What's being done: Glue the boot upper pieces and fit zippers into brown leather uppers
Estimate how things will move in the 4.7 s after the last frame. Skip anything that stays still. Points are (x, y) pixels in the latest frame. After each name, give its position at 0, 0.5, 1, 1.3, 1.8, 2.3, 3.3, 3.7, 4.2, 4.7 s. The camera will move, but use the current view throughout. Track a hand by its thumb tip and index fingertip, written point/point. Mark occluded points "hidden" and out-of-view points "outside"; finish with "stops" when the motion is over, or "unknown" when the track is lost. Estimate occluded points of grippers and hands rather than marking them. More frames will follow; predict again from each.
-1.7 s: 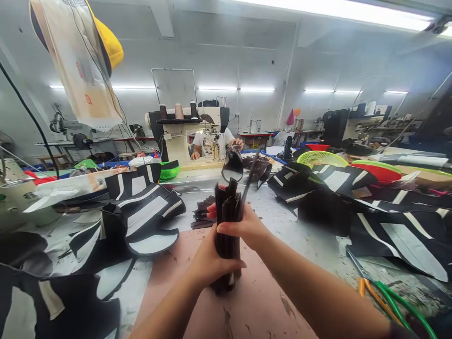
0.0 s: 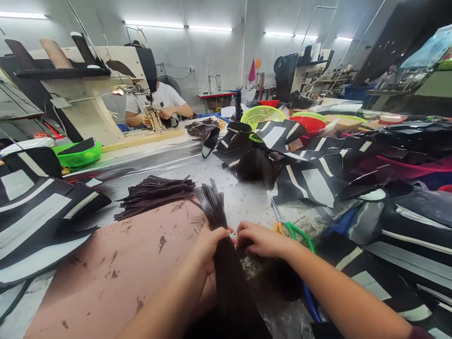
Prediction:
bundle of dark brown zippers: (226, 259) (233, 239) (234, 228) stops
small dark leather tab: (255, 219) (256, 216) (254, 199) (253, 202) (253, 202) (252, 207) (249, 220) outside (188, 290) (198, 300)
left hand: (229, 232)/(226, 226) (237, 218)/(229, 210) (226, 217)/(221, 208) (200, 282)/(199, 246) (120, 335)/(114, 306) (118, 335)/(114, 310) (133, 338)/(134, 314) outside (178, 292)/(173, 289) (189, 305)/(185, 299)
right hand: (251, 250)/(239, 248) (261, 218)/(256, 215) (255, 200)/(251, 195) (261, 199)/(254, 198) (231, 215)/(234, 212) (265, 210)/(255, 212) (251, 238)/(245, 217) (228, 260)/(220, 247) (252, 218)/(244, 212) (260, 210)/(258, 212)

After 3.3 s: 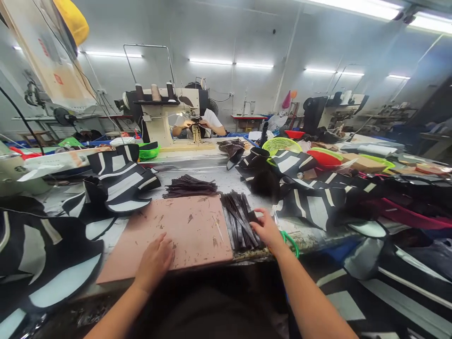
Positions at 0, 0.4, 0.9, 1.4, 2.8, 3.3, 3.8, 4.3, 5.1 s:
bundle of dark brown zippers: (242, 221) (242, 221) (242, 221) (242, 221) (242, 221) (238, 220) (243, 207) (251, 200) (256, 211)
small dark leather tab: (253, 218) (190, 265) (205, 241) (210, 247) (215, 254) (204, 250) (202, 255) (203, 250) (237, 231)
small dark leather tab: hidden (263, 220) hidden hidden (255, 212) (205, 241) (202, 251) (204, 246) (237, 232)
left hand: (175, 253)/(175, 245) (190, 259)/(187, 263) (203, 234)/(199, 236) (209, 241)/(205, 243) (214, 251)/(208, 252) (206, 242)/(200, 237) (205, 247)/(200, 246) (206, 245)/(201, 245) (183, 239)/(186, 238)
right hand: (251, 226)/(250, 212) (232, 235)/(229, 226) (255, 216)/(251, 212) (264, 214)/(261, 215) (257, 219)/(254, 217) (235, 224)/(245, 213) (243, 217)/(245, 202) (243, 216)/(243, 201) (243, 233)/(238, 234)

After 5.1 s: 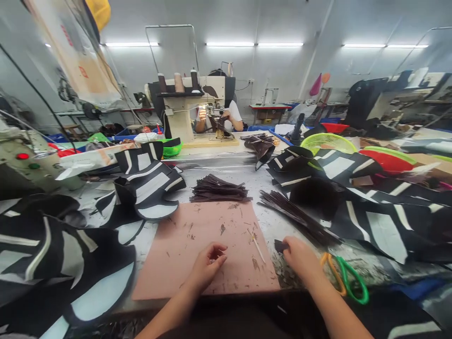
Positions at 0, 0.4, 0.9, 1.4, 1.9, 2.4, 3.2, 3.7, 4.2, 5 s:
single dark brown zipper: hidden hidden hidden hidden hidden hidden hidden hidden (232, 177) (260, 196)
thin wooden stick: (258, 249) (243, 237) (240, 218) stops
left hand: (222, 253)/(223, 251) (167, 219)/(171, 205) (205, 221)/(208, 211) (198, 202)/(202, 201) (205, 203)/(207, 204) (204, 201)/(206, 199) (203, 200)/(206, 203) (204, 200)/(206, 203) (208, 202)/(208, 200) (214, 207)/(215, 202)
right hand: (287, 248)/(281, 248) (257, 244)/(247, 236) (233, 200)/(231, 201) (212, 199)/(213, 197) (212, 193)/(215, 192) (212, 196)/(211, 194) (210, 198)/(210, 201) (211, 189)/(214, 191) (226, 179)/(227, 180) (279, 173)/(278, 174)

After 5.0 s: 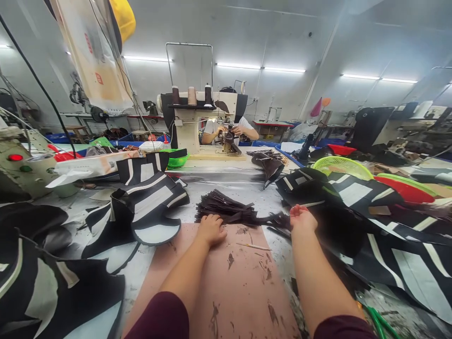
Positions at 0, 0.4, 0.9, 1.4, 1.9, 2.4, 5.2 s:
single dark brown zipper: (274, 220) (252, 241) (250, 273) (248, 319) (257, 315) (249, 321) hidden
left hand: (222, 229)/(223, 223) (223, 228)/(223, 221) (225, 224)/(225, 219) (213, 336)/(218, 305) (228, 327)/(224, 335) (200, 325)/outside unknown
right hand: (297, 197)/(294, 196) (242, 221)/(244, 213) (300, 226)/(290, 221) (267, 337)/(263, 297) outside/(237, 332) outside/(238, 326) outside

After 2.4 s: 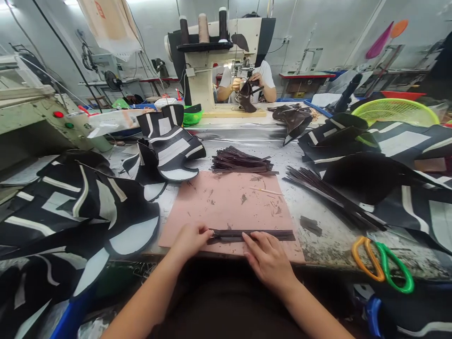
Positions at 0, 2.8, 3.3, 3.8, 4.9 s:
single dark brown zipper: (251, 235) hidden (209, 272) (209, 272) (240, 226)
brown leather boot upper with buckle: hidden (188, 337) (353, 292) (246, 306) (228, 261)
right hand: (248, 250)/(242, 234) (245, 255)/(222, 221) (436, 292)/(400, 262) (286, 317)/(270, 307) (231, 243)/(236, 247)

